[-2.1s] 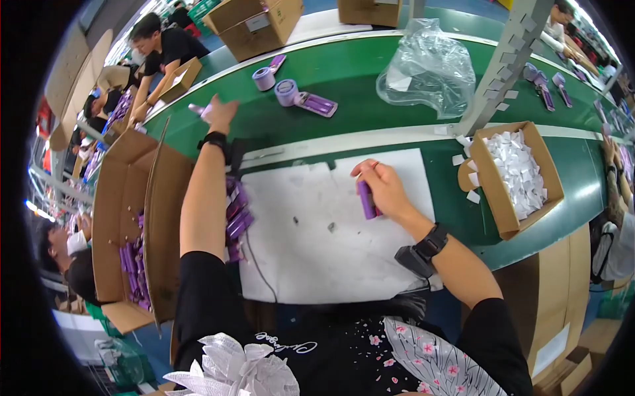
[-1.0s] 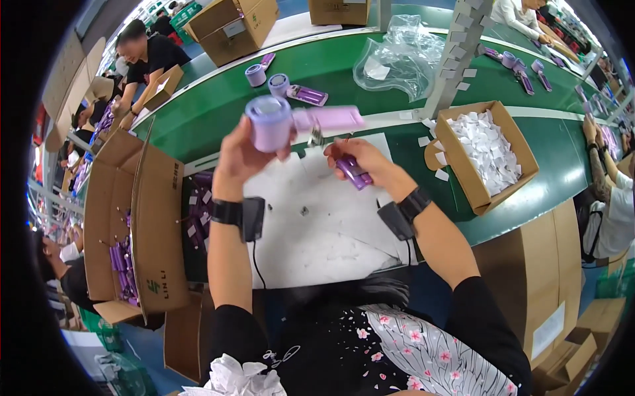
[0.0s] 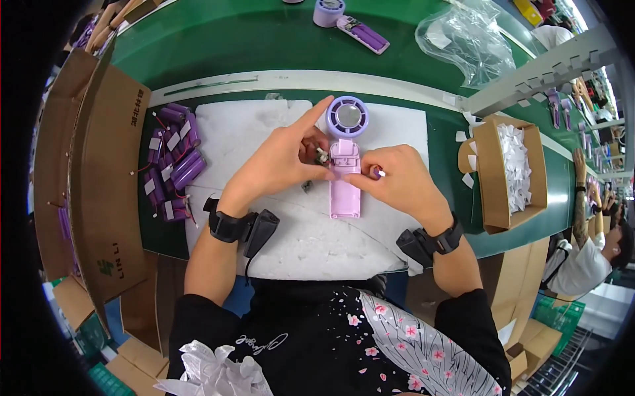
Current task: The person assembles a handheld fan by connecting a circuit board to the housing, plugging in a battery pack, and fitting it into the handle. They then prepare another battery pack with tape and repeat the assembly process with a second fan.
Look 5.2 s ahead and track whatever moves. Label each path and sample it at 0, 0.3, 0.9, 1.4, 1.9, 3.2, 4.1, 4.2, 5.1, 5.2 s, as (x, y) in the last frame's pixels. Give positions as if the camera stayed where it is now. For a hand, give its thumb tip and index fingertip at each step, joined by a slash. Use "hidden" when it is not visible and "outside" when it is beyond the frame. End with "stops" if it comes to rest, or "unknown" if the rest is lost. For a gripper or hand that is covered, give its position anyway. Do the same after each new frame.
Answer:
purple two-cell battery pack: (376, 172) (374, 176) (366, 176) (364, 180) hidden (383, 171) (375, 175) (377, 170) (379, 165) (380, 165)
left hand: (333, 172)/(331, 99) (329, 172)/(336, 102) (326, 180)/(332, 167) (312, 179)/(325, 169) (336, 191)/(336, 181) (329, 176)/(339, 158) (326, 168)/(342, 146) (326, 168)/(345, 145) (331, 160)/(341, 146) (332, 161)/(342, 147)
right hand: (353, 181)/(367, 174) (348, 171)/(351, 158) (347, 177)/(345, 167) (348, 179)/(347, 171) (359, 168)/(353, 154) (355, 168)/(354, 161) (350, 172)/(350, 165) (350, 169)/(352, 159) (351, 161)/(354, 140) (351, 161)/(354, 140)

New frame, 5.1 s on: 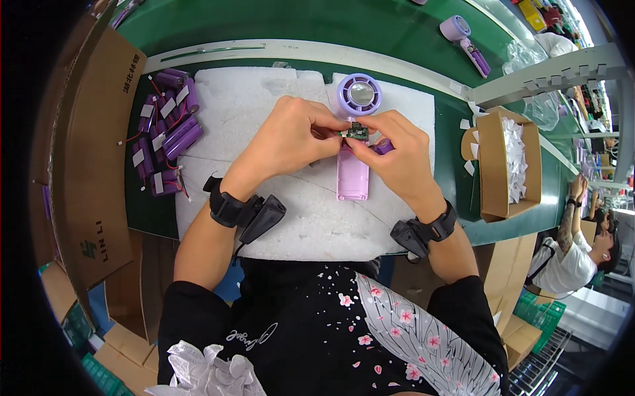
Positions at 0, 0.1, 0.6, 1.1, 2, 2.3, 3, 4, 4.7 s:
lilac handheld fan with open pink handle: (355, 135) (355, 134) (355, 134) (356, 135) (358, 134) (358, 131) (348, 114) (344, 111) (345, 108)
purple two-cell battery pack: (383, 148) (384, 147) (388, 148) (387, 153) (389, 152) (393, 172) (386, 162) (394, 119) (360, 158)
left hand: (333, 139)/(343, 126) (334, 140)/(344, 127) (329, 142)/(342, 129) (335, 145)/(347, 130) (337, 142)/(351, 129) (337, 139)/(357, 131) (335, 127)/(353, 114) (341, 132)/(352, 109) (338, 124)/(355, 110)
right hand: (353, 141)/(359, 120) (353, 142)/(359, 120) (358, 142)/(362, 126) (362, 146)/(368, 135) (362, 142)/(367, 130) (362, 141)/(373, 133) (393, 179)/(370, 129) (419, 116)/(374, 101) (363, 190)/(357, 120)

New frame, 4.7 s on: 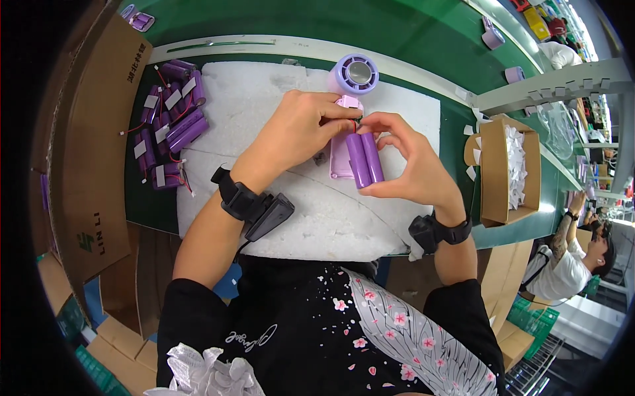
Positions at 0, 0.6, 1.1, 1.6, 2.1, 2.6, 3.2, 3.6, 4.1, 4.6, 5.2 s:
lilac handheld fan with open pink handle: (350, 109) (347, 110) (349, 110) (349, 110) (350, 110) (349, 112) (349, 110) (369, 121) (385, 120) (438, 13) (438, 13)
purple two-cell battery pack: (364, 159) (351, 157) (349, 156) (349, 157) (347, 155) (344, 153) (344, 148) (364, 159) (380, 158) (432, 28) (432, 28)
purple two-cell battery pack: (195, 88) (195, 88) (195, 88) (195, 88) (195, 88) (195, 88) (195, 88) (195, 88) (195, 88) (195, 88) (251, 88)
left hand: (342, 124)/(360, 111) (335, 124)/(352, 109) (334, 121)/(352, 108) (342, 121)/(355, 111) (338, 121)/(352, 110) (337, 134)/(350, 113) (336, 146)/(350, 113) (353, 158)/(369, 126) (363, 153)/(380, 128) (370, 113)/(372, 103) (375, 118)/(376, 115)
right hand: (365, 192)/(362, 121) (352, 185)/(361, 137) (346, 185)/(360, 144) (350, 185)/(355, 146) (353, 180)/(357, 152) (348, 177)/(361, 159) (343, 162)/(356, 128) (360, 140)/(366, 136) (369, 183)/(370, 150) (305, 76)/(292, 48) (273, 37)/(283, 42)

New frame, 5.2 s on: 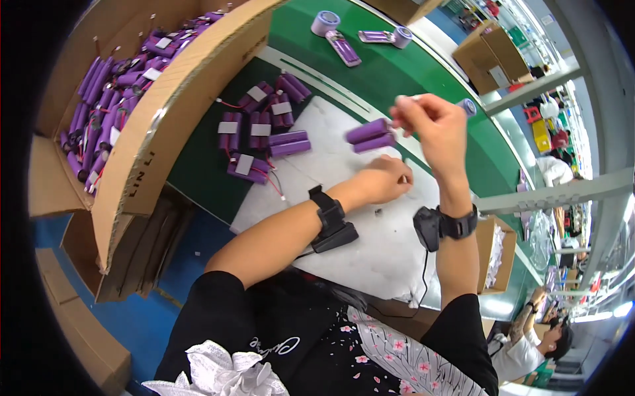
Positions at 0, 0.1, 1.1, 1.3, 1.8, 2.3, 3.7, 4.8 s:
purple two-cell battery pack: (370, 136) (415, 153) (411, 179) (410, 179) (406, 178) (405, 175) (387, 153) (399, 178)
left hand: (407, 190)/(406, 188) (404, 186)/(403, 185) (414, 174)/(410, 179) (413, 181)/(408, 177) (408, 181)/(406, 174) (410, 171)/(407, 166) (389, 135)/(393, 135) (391, 179)/(397, 163)
right hand: (392, 108)/(391, 113) (432, 120)/(426, 129) (391, 195)/(388, 193) (390, 196)/(386, 195) (392, 196)/(384, 193) (390, 193)/(383, 191) (414, 186)/(410, 187) (413, 180)/(407, 172)

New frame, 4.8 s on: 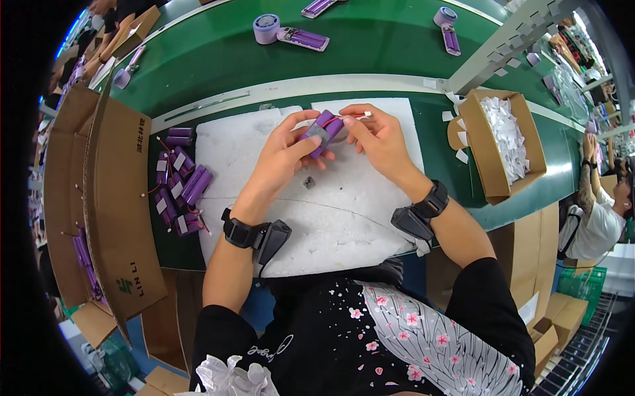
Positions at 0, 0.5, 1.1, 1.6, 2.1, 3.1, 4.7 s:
purple two-cell battery pack: (320, 134) (317, 126) (319, 130) (319, 127) (322, 130) (335, 137) (327, 138)
left hand: (316, 139)/(322, 115) (303, 134)/(315, 112) (300, 135)/(315, 115) (301, 135)/(314, 111) (310, 138)/(318, 116) (325, 154)/(326, 126) (323, 151)/(324, 127)
right hand: (344, 121)/(337, 116) (341, 128)/(338, 121) (347, 122)/(347, 122) (348, 116)/(344, 116) (345, 127)/(339, 121) (358, 114)/(345, 121) (340, 135)/(338, 124)

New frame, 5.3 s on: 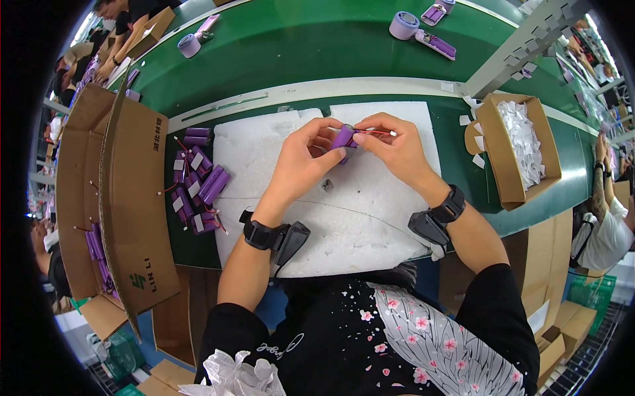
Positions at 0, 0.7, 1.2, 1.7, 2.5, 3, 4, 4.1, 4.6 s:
purple two-cell battery pack: (344, 140) (346, 141) (347, 144) (350, 158) (370, 162) (375, 150) (379, 136) (379, 143) (377, 163)
lilac handheld fan with open pink handle: (196, 38) (196, 38) (196, 38) (196, 38) (234, 27) (289, 3) (359, 153) (357, 152) (343, 150)
left hand: (342, 153)/(341, 128) (346, 156)/(341, 129) (350, 159)/(344, 131) (342, 146)/(341, 139) (233, 37)/(206, 37) (278, 16)/outside (339, 167)/(334, 151) (337, 168)/(332, 153) (337, 175)/(345, 158)
right hand: (357, 137)/(355, 126) (360, 132)/(357, 124) (361, 132)/(358, 128) (358, 126)/(349, 130) (362, 134)/(358, 144) (371, 120)/(364, 128) (358, 148)/(373, 134) (361, 148)/(375, 138) (360, 164)/(358, 155)

